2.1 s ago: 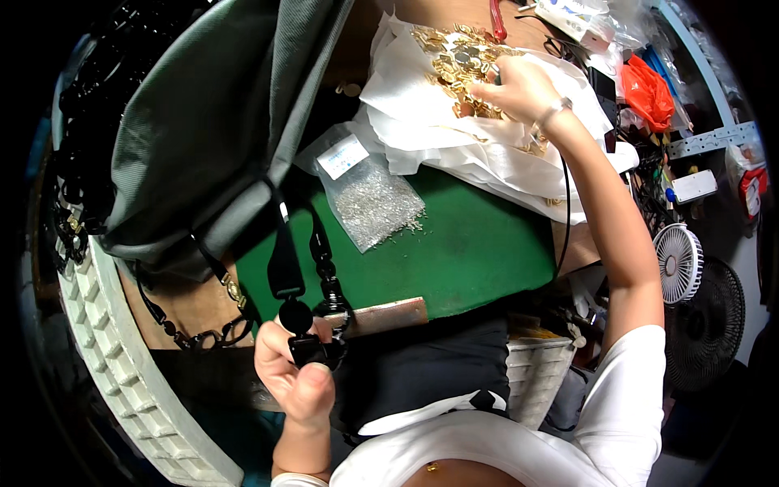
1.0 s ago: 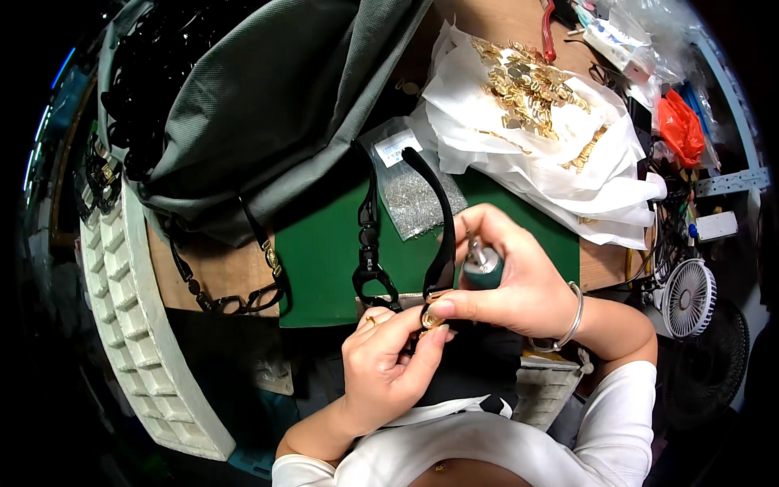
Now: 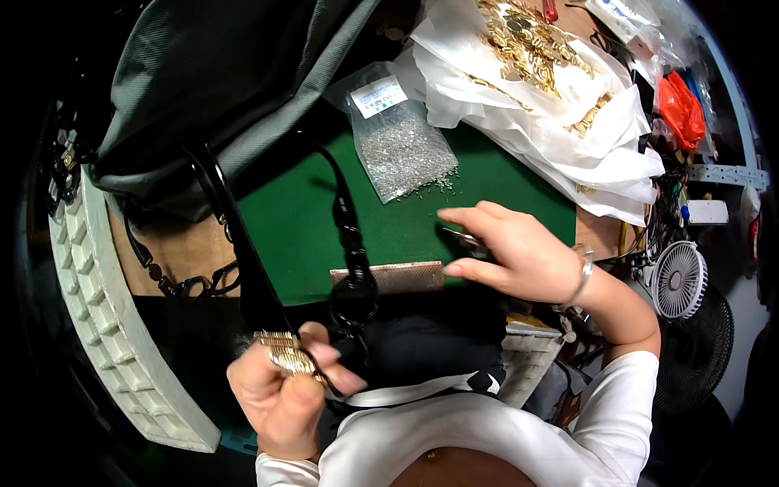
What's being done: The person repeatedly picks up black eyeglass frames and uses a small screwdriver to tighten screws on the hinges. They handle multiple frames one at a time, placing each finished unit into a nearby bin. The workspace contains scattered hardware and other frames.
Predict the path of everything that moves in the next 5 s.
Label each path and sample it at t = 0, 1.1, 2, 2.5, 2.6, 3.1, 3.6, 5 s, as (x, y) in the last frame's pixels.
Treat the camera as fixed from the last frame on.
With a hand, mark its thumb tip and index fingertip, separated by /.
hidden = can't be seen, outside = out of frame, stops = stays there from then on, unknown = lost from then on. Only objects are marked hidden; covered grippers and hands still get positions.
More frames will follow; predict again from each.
green and red electric screwdriver: (472, 243) (470, 218) (433, 321) (449, 326) (450, 325) (455, 325) (461, 218) (447, 331)
black eyeglass frame: (335, 329) (436, 372) (430, 382) (427, 378) (428, 378) (437, 378) (444, 361) (442, 372)
gold temple ornament: (287, 353) (344, 346) (357, 312) (362, 315) (362, 315) (369, 314) (365, 335) (373, 303)
left hand: (319, 370)/(328, 337) (332, 301)/(352, 326) (339, 278)/(383, 268) (350, 278)/(391, 268) (352, 276)/(395, 266) (351, 277)/(394, 270) (342, 326)/(389, 281) (363, 282)/(401, 256)
right hand: (451, 276)/(441, 214) (460, 241)/(443, 209) (424, 306)/(389, 311) (418, 294)/(401, 306) (420, 291)/(405, 306) (433, 302)/(414, 306) (447, 238)/(434, 210) (426, 300)/(409, 302)

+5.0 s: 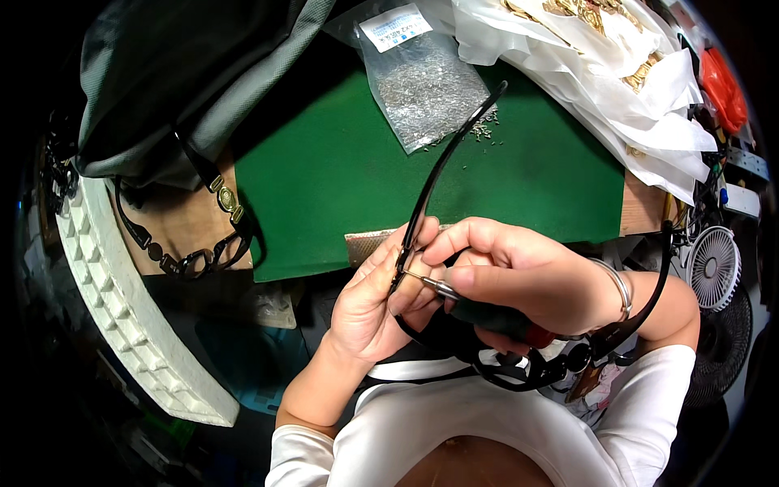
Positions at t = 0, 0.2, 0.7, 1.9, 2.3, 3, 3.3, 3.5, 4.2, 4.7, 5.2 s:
green and red electric screwdriver: (484, 313) (486, 306) (497, 205) (492, 179) (496, 185) (488, 196) (485, 208) (502, 203) outside outside (533, 220)
black eyeglass frame: (475, 363) (474, 360) (217, 321) (45, 274) (55, 207) hidden hidden hidden hidden hidden hidden
black eyeglass frame: (211, 258) (211, 258) (211, 258) (49, 255) (61, 194) hidden hidden hidden hidden hidden hidden
black eyeglass frame: hidden hidden hidden hidden hidden hidden hidden hidden (322, 230) (368, 218) (394, 244)
gold temple ornament: hidden hidden hidden hidden hidden hidden hidden hidden hidden outside (440, 254)
left hand: (384, 250)/(431, 216) (389, 238)/(433, 210) (173, 314)/(169, 297) (67, 276)/(62, 259) (75, 214)/(71, 201) unknown
right hand: (461, 277)/(439, 274) (462, 270)/(437, 261) (485, 219)/(476, 188) (487, 183)/(492, 183) (484, 193)/(490, 197) (471, 203)/(471, 196) (467, 224)/(463, 203) (487, 217)/(483, 202) outside outside (444, 274)/(493, 208)

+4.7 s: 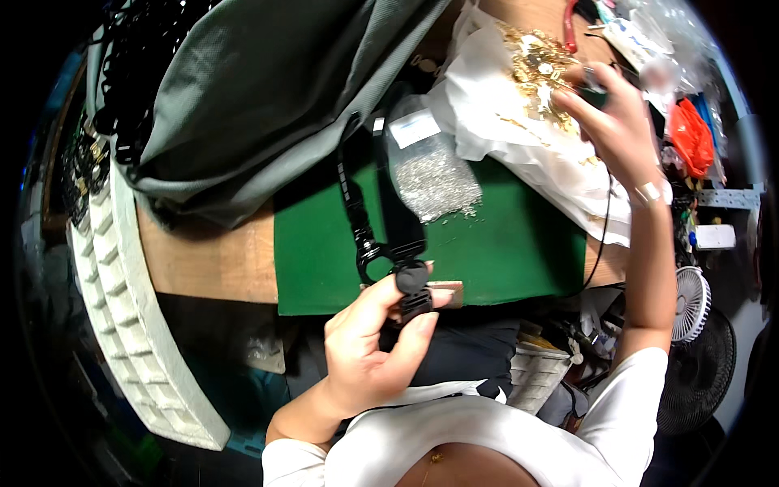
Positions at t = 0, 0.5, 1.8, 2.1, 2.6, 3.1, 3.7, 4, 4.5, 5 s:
green and red electric screwdriver: (593, 85) (493, 270) (496, 242) (490, 246) (481, 285) (465, 339) (471, 340) (471, 342) (494, 239) (486, 244)
black eyeglass frame: (389, 268) (405, 286) (383, 327) (456, 371) (448, 375) (448, 389) (446, 384) (449, 382) (463, 361) (443, 359)
gold temple ornament: (561, 97) (436, 292) (309, 338) (382, 342) (384, 327) (388, 324) (390, 336) (395, 331) (396, 320) (377, 306)
left hand: (428, 314)/(419, 268) (445, 314)/(446, 287) (291, 325)/(318, 320) (365, 316)/(389, 339) (378, 298)/(421, 278) (381, 303)/(420, 287) (388, 294)/(429, 286) (392, 291)/(433, 284) (381, 286)/(414, 302) (366, 287)/(406, 267)
right hand: (557, 95)/(565, 83) (439, 302)/(469, 263) (481, 263)/(473, 238) (478, 262)/(467, 236) (474, 273)/(461, 247) (448, 317)/(421, 324) (445, 314)/(427, 328) (447, 316)/(431, 317) (476, 259)/(467, 234) (477, 260)/(465, 233)

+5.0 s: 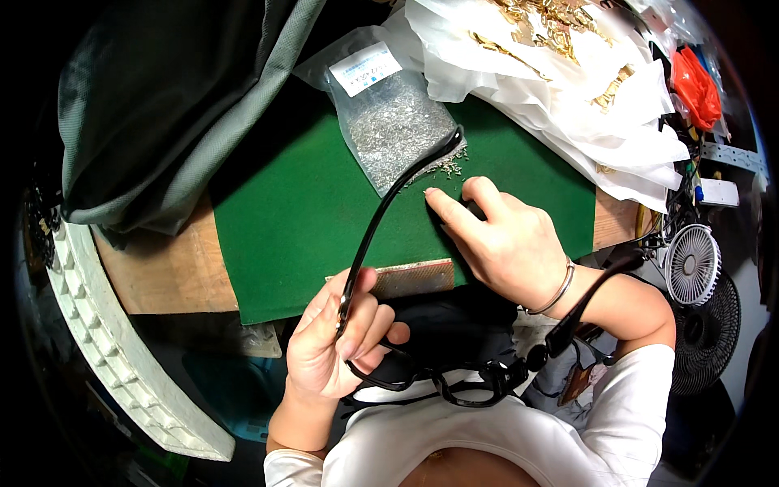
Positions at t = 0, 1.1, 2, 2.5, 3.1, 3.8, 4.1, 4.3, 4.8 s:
green and red electric screwdriver: (475, 211) (459, 341) (457, 233) (553, 58) (569, 21) (493, 296) (499, 268) (491, 265) (462, 236)
black eyeglass frame: (432, 375) (456, 379) (310, 287) (302, 288) (353, 283) (362, 293) (358, 290) (361, 294) (321, 349)
gold temple ornament: (341, 317) (370, 311) (217, 244) hidden hidden hidden hidden hidden hidden
gold temple ornament: hidden hidden hidden hidden (537, 19) (423, 309) (430, 312) (423, 322) (269, 366)
left hand: (323, 292)/(371, 260) (354, 295)/(398, 262) (212, 260)/(231, 225) (380, 343)/(320, 347) (414, 342)/(380, 306) (428, 331)/(406, 305) (424, 327)/(417, 311) (423, 323)/(427, 311) (289, 406)/(303, 364)
right hand: (465, 231)/(446, 199) (428, 310)/(401, 309) (443, 253)/(437, 215) (518, 63)/(532, 64) (542, 23)/(553, 22) (430, 343)/(455, 303) (440, 322)/(461, 271) (432, 328)/(435, 279) (443, 264)/(431, 194)

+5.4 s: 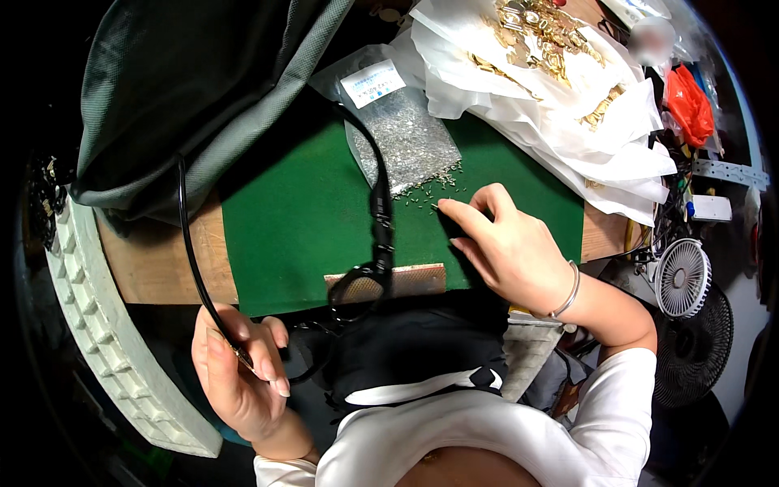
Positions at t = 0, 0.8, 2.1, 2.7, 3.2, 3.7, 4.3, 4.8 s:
green and red electric screwdriver: (484, 217) hidden (455, 333) (472, 215) (452, 228) (444, 334) (451, 335) (451, 244)
black eyeglass frame: (331, 326) (432, 392) (440, 394) (440, 365) (434, 382) (443, 385) (450, 384) (439, 322)
gold temple ornament: (237, 353) (348, 341) (371, 319) (344, 345) (348, 304) (363, 301) stops
left hand: (197, 327)/(234, 326) (334, 289)/(382, 265) (357, 275)/(398, 264) (326, 334)/(365, 272) (337, 283)/(384, 248) (347, 281)/(395, 258) (357, 285)/(402, 256) (362, 301)/(361, 259)
right hand: (467, 242)/(456, 211) (464, 248)/(441, 218) (426, 317)/(413, 307) (455, 238)/(439, 209) (458, 243)/(436, 215) (421, 305)/(384, 306) (420, 299)/(403, 302) (437, 253)/(432, 232)

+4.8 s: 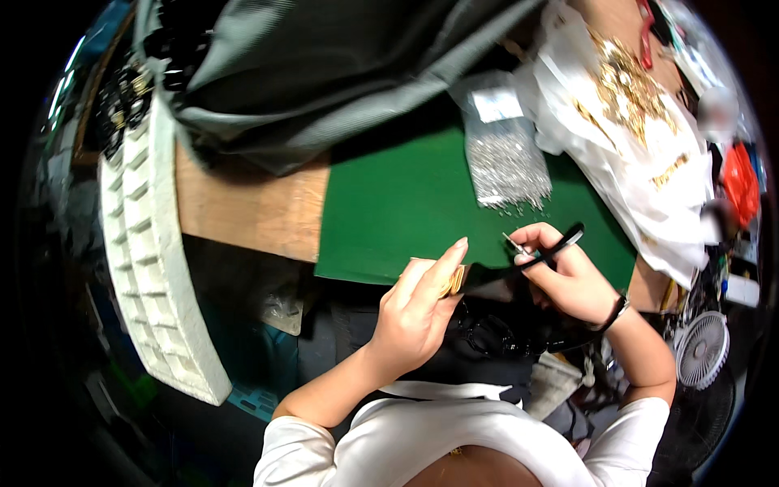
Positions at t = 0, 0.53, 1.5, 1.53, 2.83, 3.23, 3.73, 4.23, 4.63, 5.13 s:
green and red electric screwdriver: (529, 257) (527, 250) (532, 248) (540, 251) (644, 103) (580, 299) (566, 256) (523, 245) (561, 252) (563, 245)
black eyeglass frame: (493, 329) (201, 224) (207, 219) stops
black eyeglass frame: hidden hidden hidden hidden (440, 268) (471, 276) (473, 267) (447, 286) (436, 289) (516, 360)
gold temple ornament: hidden hidden hidden hidden (627, 82) (506, 304) (504, 295) (367, 258) (340, 262) (453, 306)
left hand: (445, 285)/(460, 246) (186, 215)/(182, 216) unknown
right hand: (519, 261)/(515, 243) (516, 262)/(517, 247) (521, 258)/(523, 240) (525, 257)/(527, 240) (626, 95)/(631, 85) (523, 303)/(534, 287) (519, 295)/(530, 264) (516, 269)/(527, 209) (549, 269)/(562, 226) (544, 260)/(542, 230)

